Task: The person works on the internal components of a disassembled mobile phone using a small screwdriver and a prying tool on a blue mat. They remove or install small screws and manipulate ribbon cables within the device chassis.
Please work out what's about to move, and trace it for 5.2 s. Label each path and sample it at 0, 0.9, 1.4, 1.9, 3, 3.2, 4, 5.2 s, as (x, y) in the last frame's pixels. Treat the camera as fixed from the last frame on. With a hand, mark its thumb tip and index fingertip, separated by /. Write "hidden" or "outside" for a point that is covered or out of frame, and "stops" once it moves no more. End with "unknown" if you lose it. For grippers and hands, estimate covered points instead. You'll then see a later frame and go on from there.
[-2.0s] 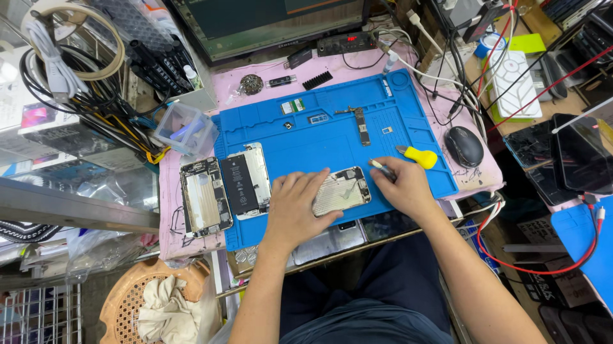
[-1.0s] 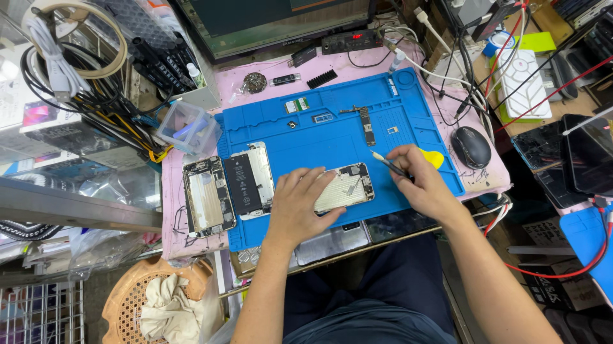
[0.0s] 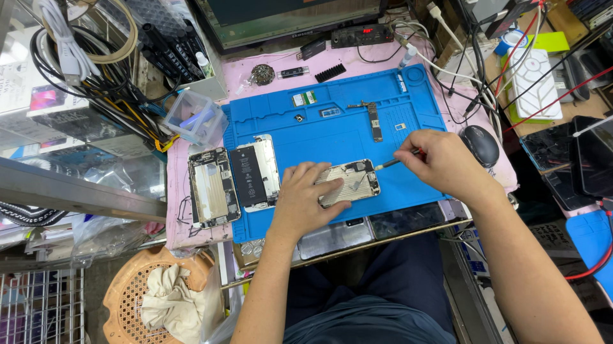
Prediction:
small precision screwdriver with dark handle and red cap: (397, 161) (396, 159) (395, 158) (383, 158) (383, 155) (382, 160) (396, 155) (381, 157)
right hand: (397, 158)/(405, 155) (396, 154)/(403, 153) (394, 154)/(399, 151) (375, 160)/(380, 149) (390, 158)/(371, 146) (381, 158)/(375, 147) (397, 157)/(402, 149) (383, 164)/(364, 143)

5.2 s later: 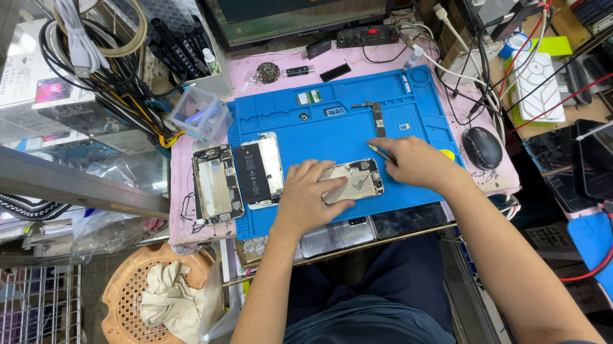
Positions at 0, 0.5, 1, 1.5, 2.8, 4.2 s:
small precision screwdriver with dark handle and red cap: (386, 156) (387, 160) (407, 151) (400, 154) (401, 167) (390, 170)
right hand: (388, 162)/(370, 141) (396, 168)/(370, 145) (412, 158)/(403, 147) (406, 145)/(401, 132) (407, 160)/(402, 151) (383, 167)/(379, 152)

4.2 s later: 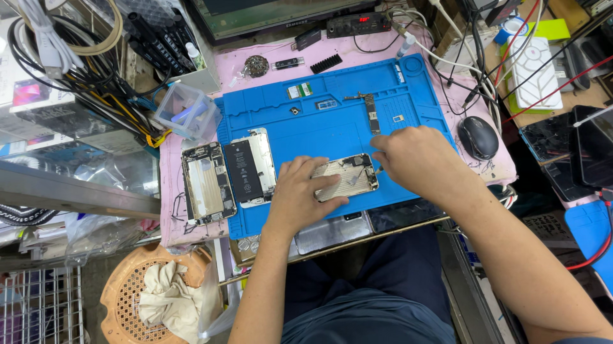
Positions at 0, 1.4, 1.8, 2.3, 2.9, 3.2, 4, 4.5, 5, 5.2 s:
small precision screwdriver with dark handle and red cap: (384, 164) (389, 160) (397, 143) (389, 158) (398, 164) (409, 149) (399, 169) (378, 161) (381, 160) (383, 159)
right hand: (377, 161)/(373, 147) (383, 165)/(380, 152) (395, 145)/(398, 137) (392, 166)/(375, 143) (401, 172)/(380, 152) (411, 162)/(406, 145) (399, 176)/(396, 169) (377, 166)/(393, 164) (374, 167)/(375, 151) (377, 162)/(370, 149)

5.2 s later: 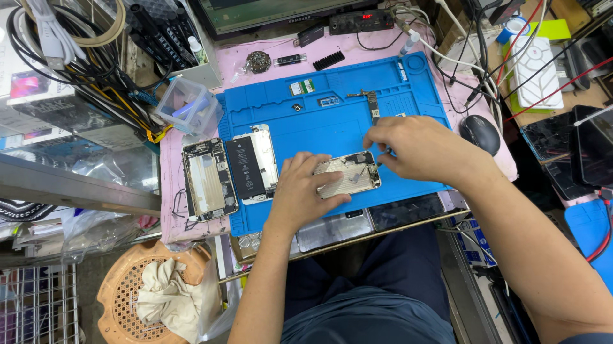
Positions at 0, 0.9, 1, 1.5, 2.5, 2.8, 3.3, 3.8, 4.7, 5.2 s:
small precision screwdriver with dark handle and red cap: (385, 156) (404, 140) (404, 143) (397, 160) (403, 148) (401, 153) (399, 154) (393, 153) (382, 153) (386, 151)
right hand: (379, 159)/(372, 146) (406, 148)/(398, 138) (405, 150)/(400, 140) (401, 170)/(383, 146) (397, 155)/(397, 147) (395, 156)/(399, 151) (390, 157)/(394, 154) (371, 158)/(393, 149) (379, 149)/(381, 139) (392, 159)/(383, 146)

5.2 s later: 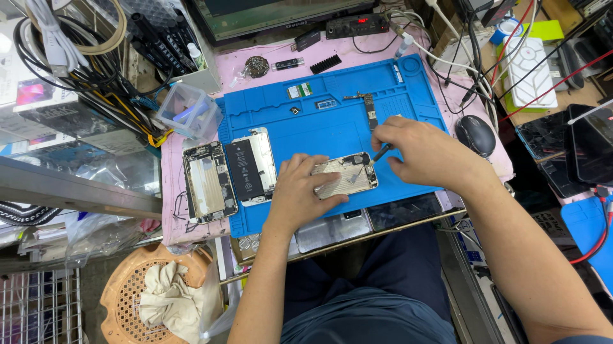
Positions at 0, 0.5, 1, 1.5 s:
small precision screwdriver with dark handle and red cap: (382, 152) (413, 168) (401, 176) (401, 177)
right hand: (388, 160)/(379, 147) (411, 171)/(417, 165) (402, 180)/(400, 173) (400, 181)/(398, 173)

